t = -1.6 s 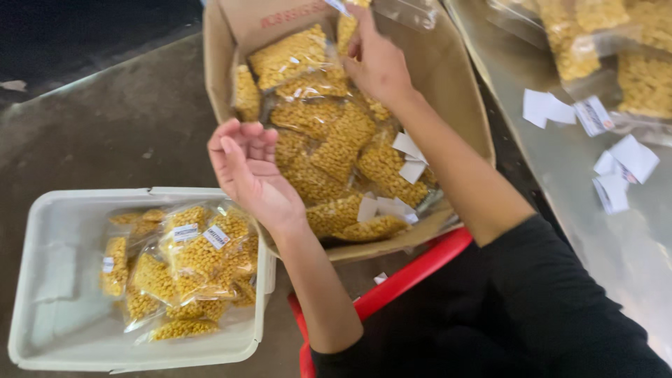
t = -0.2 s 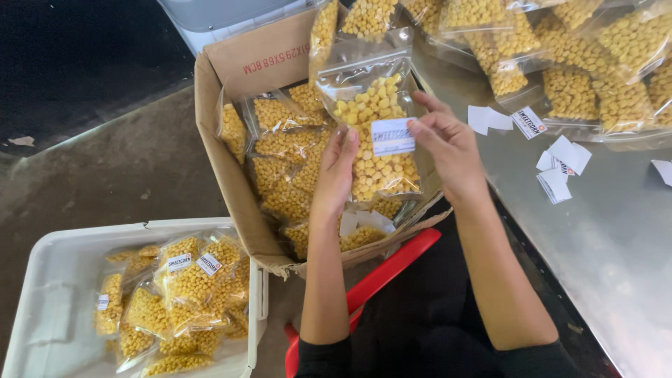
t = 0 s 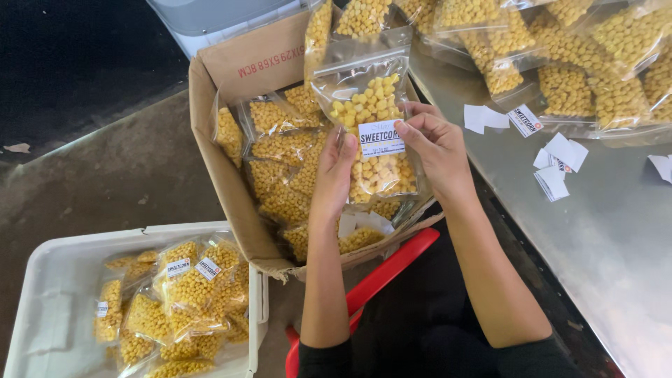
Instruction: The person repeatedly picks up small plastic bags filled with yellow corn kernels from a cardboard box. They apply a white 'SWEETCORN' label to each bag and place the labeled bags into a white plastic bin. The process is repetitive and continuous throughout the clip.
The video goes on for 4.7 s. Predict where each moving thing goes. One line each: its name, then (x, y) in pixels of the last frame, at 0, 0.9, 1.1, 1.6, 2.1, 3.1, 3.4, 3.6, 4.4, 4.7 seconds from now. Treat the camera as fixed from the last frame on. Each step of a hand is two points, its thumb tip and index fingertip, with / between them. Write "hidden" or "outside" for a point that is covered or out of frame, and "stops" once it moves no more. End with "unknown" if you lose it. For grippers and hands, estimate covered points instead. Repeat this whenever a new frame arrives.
clear zip bag of yellow corn: (370, 131) (366, 132) (373, 137) (120, 254) (142, 305) stops
white SWEETCORN label: (381, 138) (375, 143) (386, 145) (286, 204) (167, 275) stops
white SWEETCORN label: (524, 120) (524, 120) (524, 120) (524, 120) (529, 125) (413, 178) (414, 181) (416, 178) (412, 166) (404, 172)
white label backing paper: hidden hidden hidden hidden hidden hidden hidden hidden (467, 177) (449, 220)
white paper square: (475, 118) (475, 118) (475, 118) (475, 118) (475, 118) (475, 118) (475, 118) (475, 118) (475, 118) (465, 129)
left hand: (352, 136)/(354, 119) (356, 137)/(356, 116) (372, 155)/(357, 121) (189, 193)/(196, 161) (377, 151)/(377, 123) (428, 173)/(427, 166) (428, 176)/(429, 169) (428, 174)/(429, 164) (400, 155)/(401, 150) (398, 153)/(396, 147)
right hand: (400, 127)/(397, 136) (384, 134)/(406, 139) (399, 123)/(421, 121) (551, 141)/(558, 136) (539, 123)/(546, 122) (442, 177)/(440, 171) (442, 177)/(445, 171) (444, 175)/(445, 168) (497, 167)/(497, 166) (478, 144)/(474, 120)

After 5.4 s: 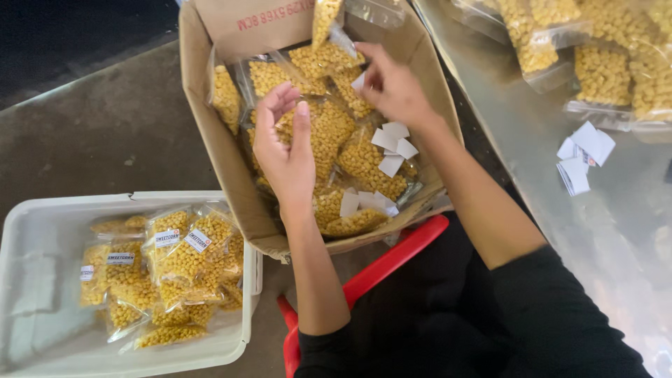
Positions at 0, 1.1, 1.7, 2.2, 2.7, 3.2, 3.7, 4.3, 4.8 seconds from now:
clear zip bag of yellow corn: hidden (342, 100) (377, 104) (408, 110) (418, 110) (408, 106) (411, 108) (147, 267) (176, 308)
white SWEETCORN label: (343, 41) (362, 130) (416, 113) (492, 5) (563, 0) (440, 125) (417, 126) (157, 248) (179, 310)
left hand: (305, 106)/(292, 88) (324, 126)/(338, 103) (375, 128)/(376, 112) (413, 150)/(390, 98) (399, 123)/(407, 111) (384, 116)/(392, 114) (397, 120)/(400, 102) (241, 134)/(288, 99) (288, 121)/(329, 96)
right hand: (362, 99)/(359, 62) (418, 181)/(413, 147) (453, 106)/(460, 96) (415, 131)/(497, 49) (483, 84)/(553, 36) (471, 114)/(474, 120) (443, 114)/(447, 121) (593, 176)/(608, 172) (593, 195)/(610, 191)

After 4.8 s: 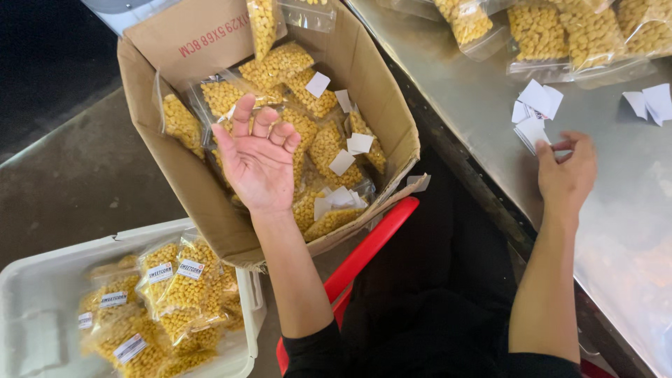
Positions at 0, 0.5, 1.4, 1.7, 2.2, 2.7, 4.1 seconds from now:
white SWEETCORN label: (532, 134) (538, 136) (495, 146) (413, 158) (408, 166) stops
left hand: (215, 133)/(249, 101) (223, 122)/(254, 98) (355, 130)/(351, 101) (427, 162)/(425, 146) (422, 165)/(419, 159) stops
right hand: (541, 149)/(555, 143) (550, 148)/(561, 144) (510, 154)/(516, 151) (428, 160)/(433, 156) (428, 170)/(429, 166) stops

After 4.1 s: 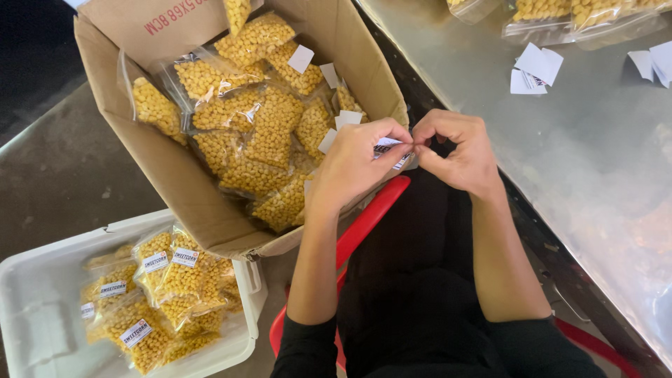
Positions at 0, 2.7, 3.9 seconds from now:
white SWEETCORN label: (392, 151) hidden (356, 90)
left hand: (410, 148)/(408, 140) (247, 86)/(241, 63) (323, 78)/(333, 67)

